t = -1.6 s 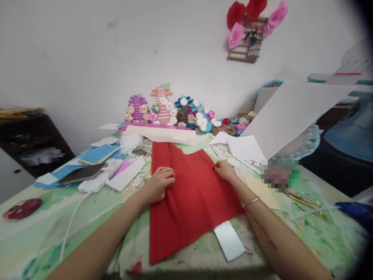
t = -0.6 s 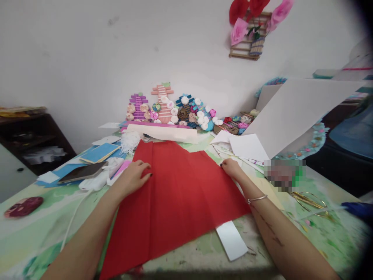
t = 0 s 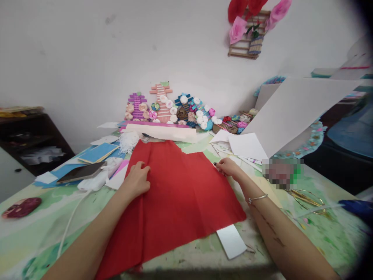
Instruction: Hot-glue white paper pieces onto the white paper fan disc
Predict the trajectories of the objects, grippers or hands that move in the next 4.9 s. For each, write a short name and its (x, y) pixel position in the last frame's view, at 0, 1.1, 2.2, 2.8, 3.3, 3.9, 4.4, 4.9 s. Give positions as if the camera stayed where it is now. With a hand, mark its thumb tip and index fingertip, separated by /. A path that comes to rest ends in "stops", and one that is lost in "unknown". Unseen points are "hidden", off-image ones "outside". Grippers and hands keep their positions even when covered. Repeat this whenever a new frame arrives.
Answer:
red crepe paper sheet: (173, 200) (175, 200) (153, 198) (144, 202) (145, 198) (143, 200) (129, 203) (136, 205)
white paper fan disc with handle: (230, 239) (230, 239) (230, 239) (201, 181) (224, 149) (227, 140) (224, 141) (223, 141)
left hand: (145, 181)/(149, 172) (148, 172)/(143, 164) (161, 179)/(164, 172) (142, 178)/(141, 178) (136, 176)/(134, 177) (139, 183)/(127, 181) (136, 179)/(137, 174) (146, 178)/(152, 166)
right hand: (215, 166)/(218, 171) (212, 166)/(215, 163) (191, 198)/(190, 197) (229, 222)/(230, 200) (248, 170)/(251, 162) (244, 154)/(247, 150) (239, 151)/(241, 146) (211, 181)/(203, 163)

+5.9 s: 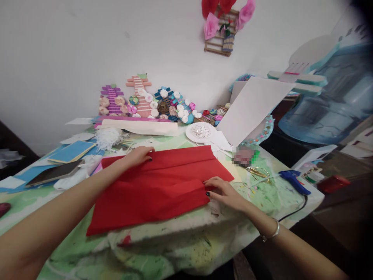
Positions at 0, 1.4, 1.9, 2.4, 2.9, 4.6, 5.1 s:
red crepe paper sheet: (159, 185) (154, 185) (152, 190) (152, 188) (154, 181) (154, 175) (158, 180)
left hand: (150, 158)/(155, 154) (110, 195)/(105, 184) (96, 228)/(88, 208) (97, 224)/(98, 212) (101, 197)/(103, 193) unknown
right hand: (209, 194)/(203, 188) (197, 178)/(197, 174) (202, 197)/(201, 185) (222, 173)/(223, 169) (229, 179)/(224, 179) (222, 172)/(223, 175) (226, 172)/(225, 175)

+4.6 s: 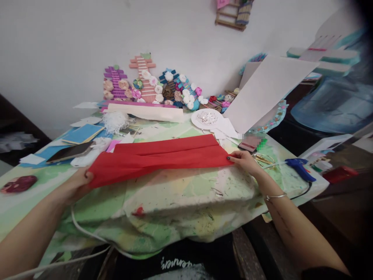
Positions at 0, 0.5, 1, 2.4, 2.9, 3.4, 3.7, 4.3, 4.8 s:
red crepe paper sheet: (161, 158) (166, 161) (166, 168) (164, 168) (165, 158) stops
right hand: (228, 157)/(229, 160) (232, 158)/(230, 160) (232, 169)/(234, 171) (194, 142)/(193, 139) (194, 134)/(195, 130) (197, 139)/(193, 135) (176, 182)/(174, 168) (176, 179)/(187, 161) (210, 164)/(213, 151)

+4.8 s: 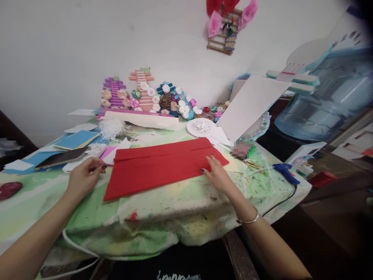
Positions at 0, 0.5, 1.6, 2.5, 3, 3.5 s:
left hand: (105, 167)/(105, 164) (118, 170)/(114, 166) (122, 177)/(121, 174) (122, 176)/(123, 178) (120, 175)/(123, 175) (135, 197)/(141, 182)
right hand: (205, 168)/(207, 156) (225, 161)/(226, 162) (227, 159)/(227, 160) (224, 164)/(223, 164) (219, 176)/(218, 167) (218, 177)/(214, 168)

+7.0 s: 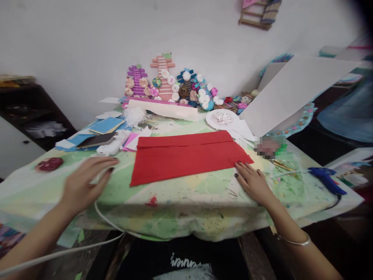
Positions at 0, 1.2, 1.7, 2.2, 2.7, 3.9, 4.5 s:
left hand: (124, 171)/(132, 164) (231, 190)/(232, 168) (231, 189)/(231, 168) (222, 193)/(221, 173) (190, 196)/(195, 177) (125, 202)/(139, 189) (152, 195)/(161, 182)
right hand: (238, 175)/(235, 165) (240, 174)/(239, 166) (237, 174)/(236, 163) (243, 171)/(244, 163) (242, 172)/(244, 162) (243, 172)/(245, 163) (198, 187)/(190, 178)

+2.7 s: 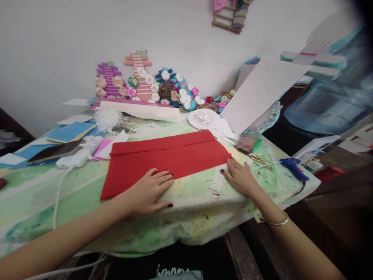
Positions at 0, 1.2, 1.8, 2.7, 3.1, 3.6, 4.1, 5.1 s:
left hand: (171, 203)/(177, 182) (92, 222)/(112, 203) (128, 208)/(139, 192) (140, 219)/(145, 190) (153, 213)/(157, 183) (150, 213)/(157, 184) stops
right hand: (224, 170)/(226, 160) (225, 170)/(226, 160) (180, 192)/(171, 183) (161, 197)/(155, 188) (175, 193)/(169, 184) (197, 183)/(192, 178) (213, 177)/(209, 172) (236, 167)/(234, 166)

